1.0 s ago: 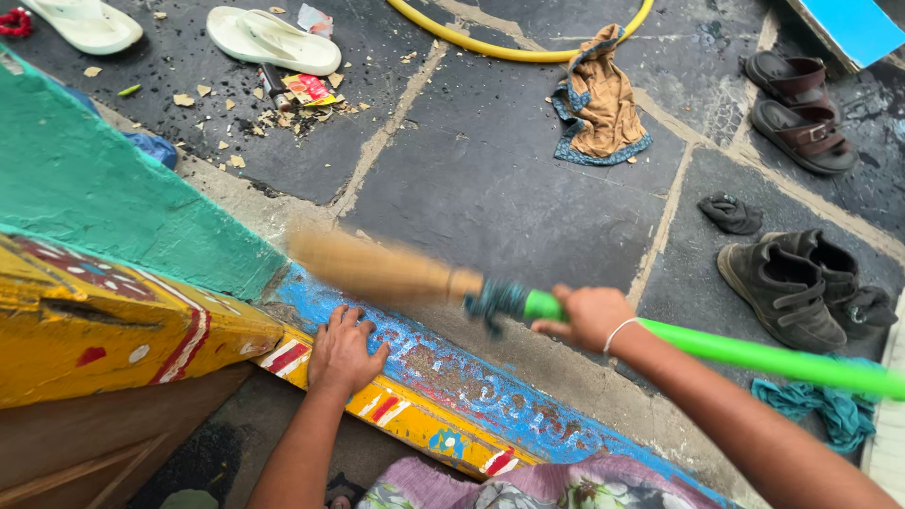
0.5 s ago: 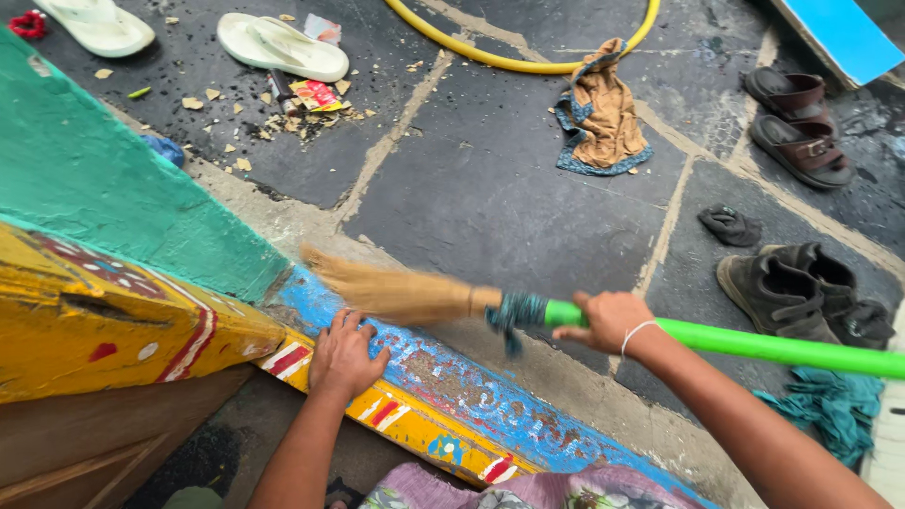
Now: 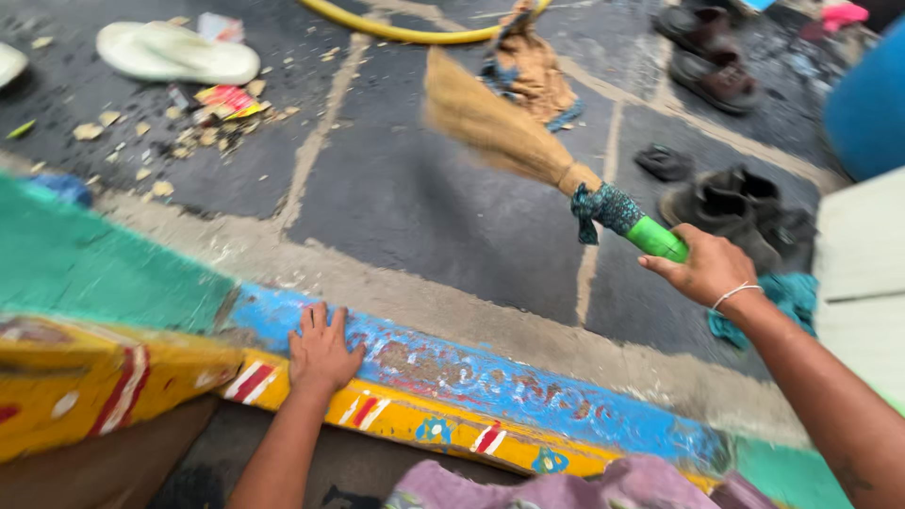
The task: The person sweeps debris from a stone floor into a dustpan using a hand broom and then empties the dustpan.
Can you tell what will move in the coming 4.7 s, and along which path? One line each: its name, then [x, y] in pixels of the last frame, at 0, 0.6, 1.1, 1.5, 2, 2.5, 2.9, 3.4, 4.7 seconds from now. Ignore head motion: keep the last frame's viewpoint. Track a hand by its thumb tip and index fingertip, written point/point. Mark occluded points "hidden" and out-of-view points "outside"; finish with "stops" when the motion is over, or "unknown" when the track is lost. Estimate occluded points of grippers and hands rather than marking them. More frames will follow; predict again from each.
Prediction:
straw hand broom with green handle: [619, 212] [615, 336] [414, 284] [572, 271] [387, 243] [479, 257] [431, 229] [469, 184] [415, 208]
left hand: [362, 347]/[340, 316] [415, 382]/[382, 328] [407, 397]/[386, 325] [408, 404]/[385, 323] [408, 403]/[389, 321] stops
right hand: [642, 267]/[673, 245] [593, 357]/[586, 363] [425, 325]/[420, 320] [561, 293]/[553, 301] [405, 283]/[406, 272] [469, 285]/[466, 301] [443, 261]/[438, 273] [466, 207]/[460, 223] [437, 244]/[440, 245]

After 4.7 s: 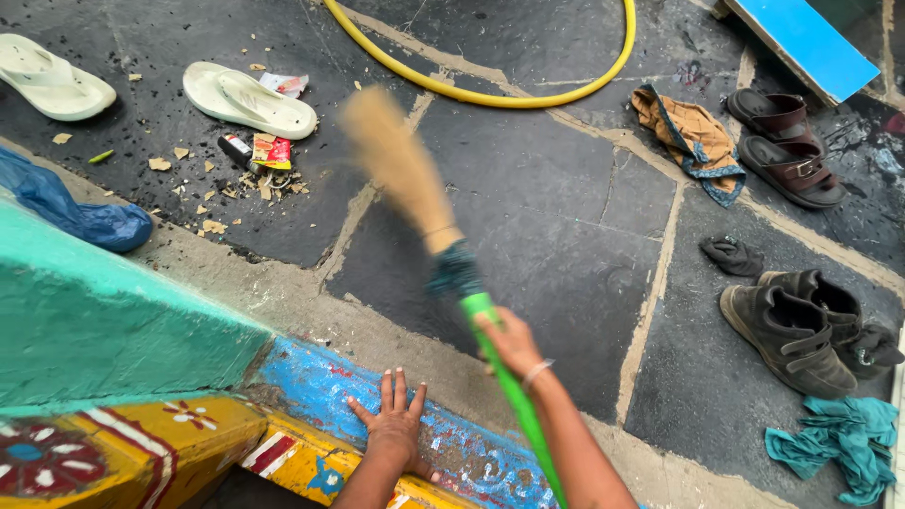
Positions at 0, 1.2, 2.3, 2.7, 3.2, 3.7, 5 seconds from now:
straw hand broom with green handle: [461, 277] [490, 394] [516, 419] [502, 397] [438, 386] [506, 319] [364, 208]
left hand: [433, 485]/[419, 383] [426, 477]/[414, 409] [541, 268]/[516, 227] [650, 345]/[635, 309] [606, 309]/[575, 266] [382, 258]/[356, 225] [292, 376]/[250, 315]
right hand: [479, 320]/[482, 318] [524, 428]/[551, 400] [552, 456]/[584, 431] [585, 483]/[623, 459] [543, 460]/[564, 429] [528, 354]/[552, 313] [383, 220]/[402, 195]

